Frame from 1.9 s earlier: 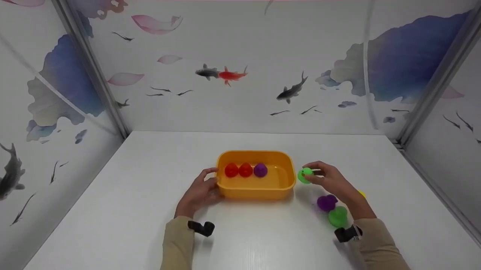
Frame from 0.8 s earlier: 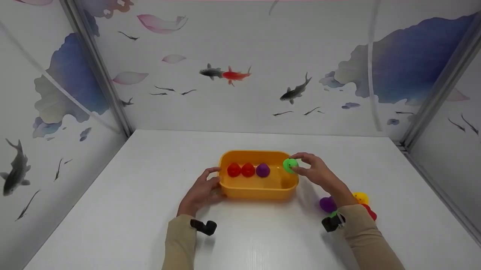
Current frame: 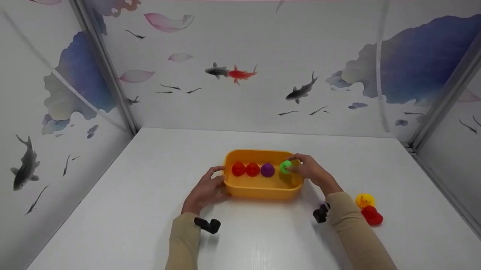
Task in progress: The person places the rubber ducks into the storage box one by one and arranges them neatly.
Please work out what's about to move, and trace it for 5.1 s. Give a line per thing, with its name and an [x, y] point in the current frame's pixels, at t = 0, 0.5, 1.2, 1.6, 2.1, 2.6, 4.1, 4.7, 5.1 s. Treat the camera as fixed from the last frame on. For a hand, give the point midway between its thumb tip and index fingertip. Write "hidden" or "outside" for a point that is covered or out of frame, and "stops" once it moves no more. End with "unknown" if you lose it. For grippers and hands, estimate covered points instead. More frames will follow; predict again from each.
right hand: [289, 165] [288, 166] [287, 167] [287, 167] [289, 163] [306, 166] [362, 178] [365, 189] [363, 194]

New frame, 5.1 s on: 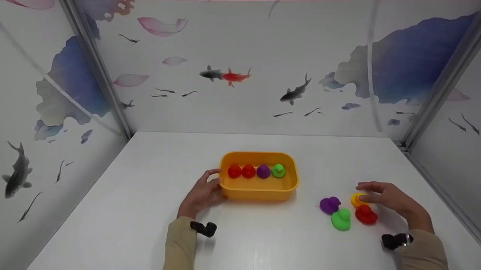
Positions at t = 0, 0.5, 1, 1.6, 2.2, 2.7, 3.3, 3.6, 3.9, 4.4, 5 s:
yellow rubber duck: [359, 200] [359, 200] [359, 197] [357, 184] [342, 176] [326, 175] [310, 177] [303, 177] [291, 176] [273, 175] [250, 172]
right hand: [358, 194] [358, 196] [359, 191] [356, 179] [344, 172] [327, 170] [311, 173] [304, 174] [294, 173] [275, 173] [253, 170]

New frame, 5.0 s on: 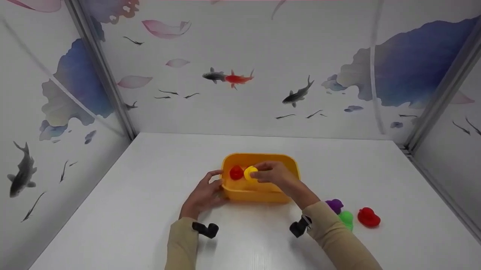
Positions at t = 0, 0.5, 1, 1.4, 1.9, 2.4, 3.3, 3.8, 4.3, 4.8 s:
yellow rubber duck: [252, 174] [241, 172] [238, 175] [236, 179] [234, 181] stops
right hand: [255, 172] [244, 169] [241, 172] [240, 177] [238, 182] [237, 182] [242, 179] [267, 182] [296, 179] [322, 176]

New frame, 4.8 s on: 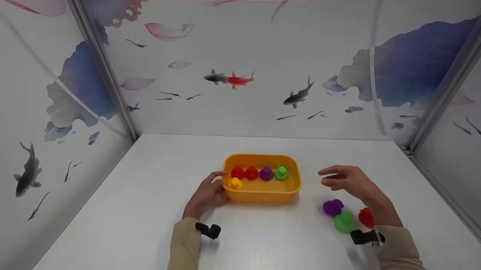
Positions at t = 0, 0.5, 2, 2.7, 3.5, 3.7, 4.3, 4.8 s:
purple rubber duck: [333, 207] [333, 207] [332, 207] [327, 202] [320, 191] [318, 189] [310, 180] [296, 181]
right hand: [322, 177] [336, 185] [335, 203] [329, 199] [319, 188] [318, 187] [309, 177] [296, 178]

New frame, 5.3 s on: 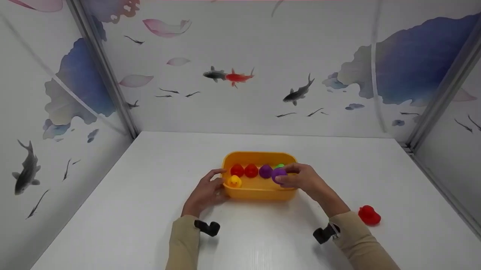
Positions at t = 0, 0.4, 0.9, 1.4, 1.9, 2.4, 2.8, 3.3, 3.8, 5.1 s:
purple rubber duck: [280, 175] [267, 174] [259, 173] [252, 176] [251, 179] stops
right hand: [281, 176] [269, 174] [260, 172] [254, 174] [252, 179] [252, 180] [252, 181] [255, 177] [274, 181] [358, 189]

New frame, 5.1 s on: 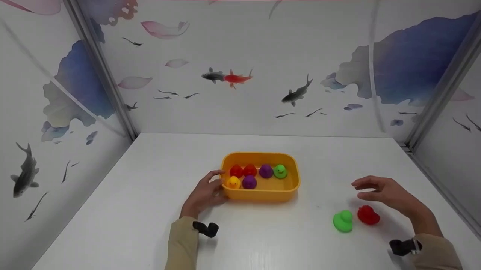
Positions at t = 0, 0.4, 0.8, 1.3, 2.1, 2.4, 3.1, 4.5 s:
red rubber duck: [368, 215] [368, 215] [368, 215] [368, 215] [363, 202] [360, 196] [354, 187] [320, 174]
right hand: [357, 189] [362, 201] [365, 207] [365, 212] [360, 200] [357, 192] [352, 181] [322, 171]

